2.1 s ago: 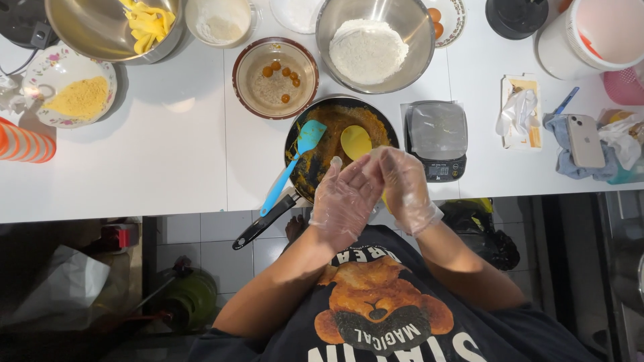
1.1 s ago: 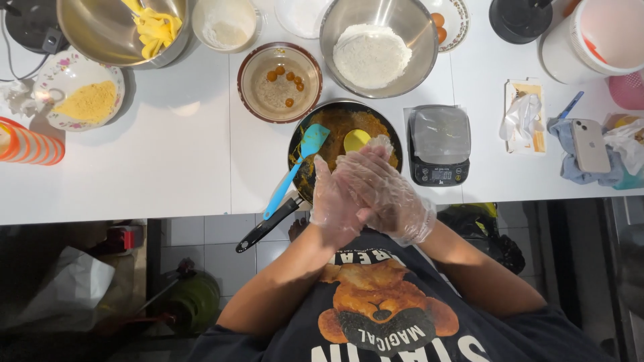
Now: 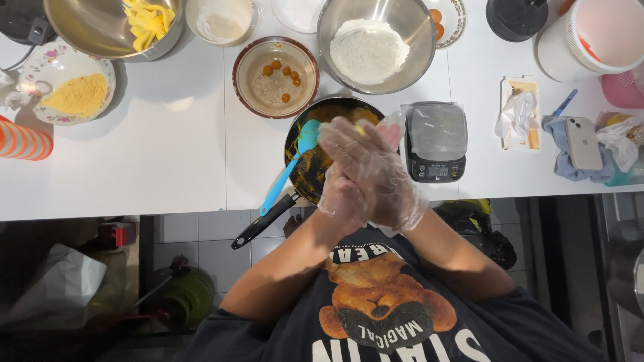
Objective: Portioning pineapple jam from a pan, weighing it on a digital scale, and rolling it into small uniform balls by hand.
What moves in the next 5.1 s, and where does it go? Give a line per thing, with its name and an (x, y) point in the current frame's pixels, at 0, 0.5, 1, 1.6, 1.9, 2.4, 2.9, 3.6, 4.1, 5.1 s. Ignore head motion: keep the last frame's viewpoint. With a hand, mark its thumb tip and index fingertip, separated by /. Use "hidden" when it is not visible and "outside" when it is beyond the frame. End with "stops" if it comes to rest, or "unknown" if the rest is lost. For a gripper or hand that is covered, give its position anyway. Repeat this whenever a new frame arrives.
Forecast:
small pineapple jam ball: hidden hidden hidden (339, 170) (324, 153) (305, 131) (299, 113) (293, 95) stops
left hand: (351, 143)/(388, 131) (348, 146)/(385, 133) (347, 131)/(382, 118) (319, 123)/(360, 105) (316, 129)/(347, 112) (229, 159)/(252, 145) (125, 190)/(150, 170) (114, 195)/(143, 172) (88, 214)/(122, 194) (326, 147)/(320, 127)
right hand: (338, 193)/(321, 139) (373, 166)/(371, 130) (331, 194)/(320, 148) (354, 182)/(356, 158) (329, 176)/(321, 160) (294, 114)/(290, 124) (295, 86)/(297, 91) (268, 83)/(260, 58) (259, 67)/(255, 57) (338, 140)/(338, 128)

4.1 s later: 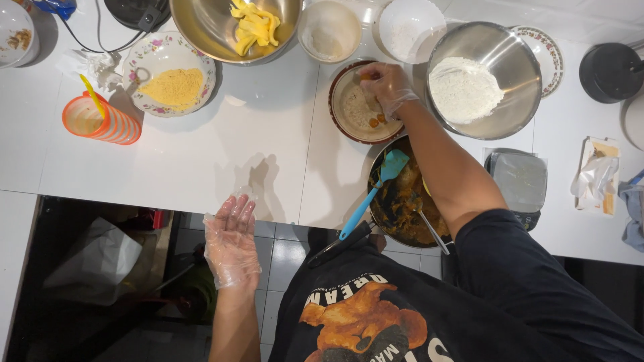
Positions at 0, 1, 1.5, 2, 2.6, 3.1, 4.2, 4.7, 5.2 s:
small pineapple jam ball: hidden hidden hidden (470, 173) (526, 170) stops
left hand: (205, 218)/(232, 199) (423, 179)/(417, 157) (440, 176)/(435, 167) (443, 175)/(440, 168) (408, 169)/(409, 164) (408, 171)/(410, 165) (522, 177)/(509, 171) (536, 168)/(530, 172) (536, 176)/(531, 167)
right hand: (360, 85)/(358, 75) (435, 173)/(436, 161) (435, 181)/(440, 169) (488, 176)/(484, 170) (599, 180)/(594, 170) (636, 205)/(627, 195) (525, 176)/(516, 171) (516, 162)/(522, 165) (552, 161)/(553, 160)

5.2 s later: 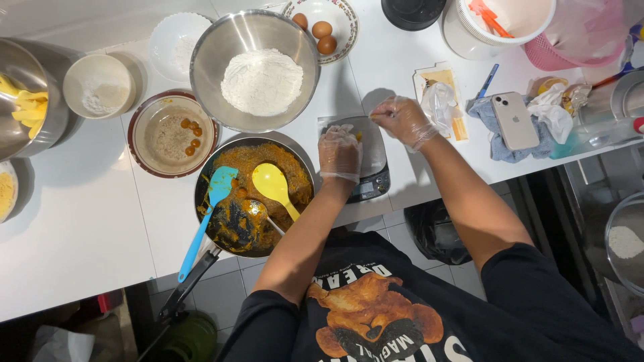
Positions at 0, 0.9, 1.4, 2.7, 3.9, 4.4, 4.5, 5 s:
small pineapple jam ball: (358, 136) (358, 136) hidden (397, 160) hidden hidden hidden (161, 265)
clear plastic sheet: (364, 145) (364, 145) (346, 139) (355, 154) (336, 159) stops
left hand: (362, 140)/(351, 134) (245, 213)/(188, 165) (367, 207)/(348, 163) (337, 168)/(334, 159) (153, 259)/(206, 236) (96, 299)/(151, 272) (139, 251)/(181, 232) (147, 203)/(201, 175)
right hand: (371, 120)/(372, 117) (291, 186)/(286, 174) (351, 140)/(356, 138) (400, 136)/(389, 148) (143, 313)/(124, 248) (167, 303)/(132, 260) (170, 304)/(129, 257) (216, 258)/(164, 198)

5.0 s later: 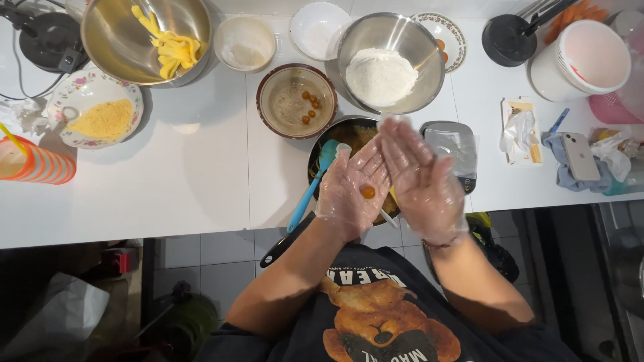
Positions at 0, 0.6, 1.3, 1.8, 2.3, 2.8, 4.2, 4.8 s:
small pineapple jam ball: (368, 191) (357, 191) (346, 191) (310, 166) (302, 142) (295, 124) stops
left hand: (341, 142)/(383, 130) (347, 168)/(370, 151) (343, 152)/(365, 140) (284, 181)/(280, 137) (162, 242)/(158, 220) (235, 206)/(226, 162) (367, 185)/(366, 178) (338, 197)/(330, 198)
right hand: (467, 180)/(441, 122) (388, 180)/(368, 138) (427, 157)/(410, 148) (298, 143)/(299, 154) (281, 111)/(290, 117) (339, 162)/(334, 150) (369, 185)/(368, 177) (460, 155)/(457, 147)

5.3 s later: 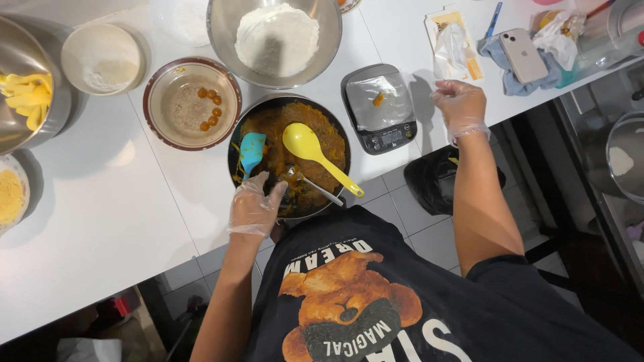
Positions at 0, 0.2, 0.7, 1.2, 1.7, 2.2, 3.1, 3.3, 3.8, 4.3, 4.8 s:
small pinch of pineapple jam: hidden hidden hidden hidden hidden hidden (293, 157) (287, 161) (386, 89) (376, 99) (378, 101)
left hand: (285, 187)/(268, 175) (290, 181)/(273, 169) (279, 184)/(265, 173) (264, 196)/(244, 180) (282, 176)/(268, 165) (276, 165)/(274, 166) (306, 167)/(295, 151) (292, 163)/(286, 154) (267, 180)/(258, 186) (271, 188)/(265, 197) (271, 185)/(267, 185)
right hand: (433, 96)/(437, 85) (414, 99)/(421, 93) (408, 80)/(412, 77) (282, 165)/(283, 167) (283, 168)/(286, 167) (277, 167)/(274, 160) (294, 163)/(292, 151) (288, 168)/(286, 156) (389, 93)/(385, 87) (387, 95)/(383, 91) (404, 83)/(401, 81)

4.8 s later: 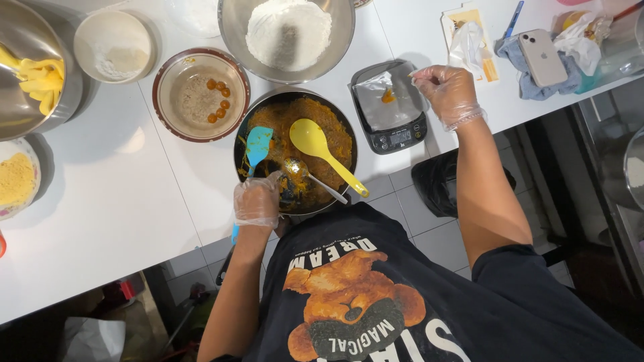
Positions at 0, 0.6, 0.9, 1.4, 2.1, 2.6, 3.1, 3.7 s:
lump of pineapple jam: (387, 97) (387, 97) (387, 97) (387, 97) (393, 108) (399, 91) (442, 83) (423, 109)
left hand: (277, 179)/(274, 178) (280, 189)/(271, 182) (276, 184)/(272, 179) (272, 191)/(269, 179) (340, 170)/(340, 158) (391, 153)/(380, 124) (388, 136)/(380, 126) (381, 121)/(377, 107)
right hand: (417, 81)/(415, 78) (386, 103)/(377, 93) (340, 123)/(338, 123) (306, 157)/(308, 164) (393, 108)/(380, 98) (399, 94)/(395, 88) (439, 90)/(440, 76) (428, 105)/(424, 98)

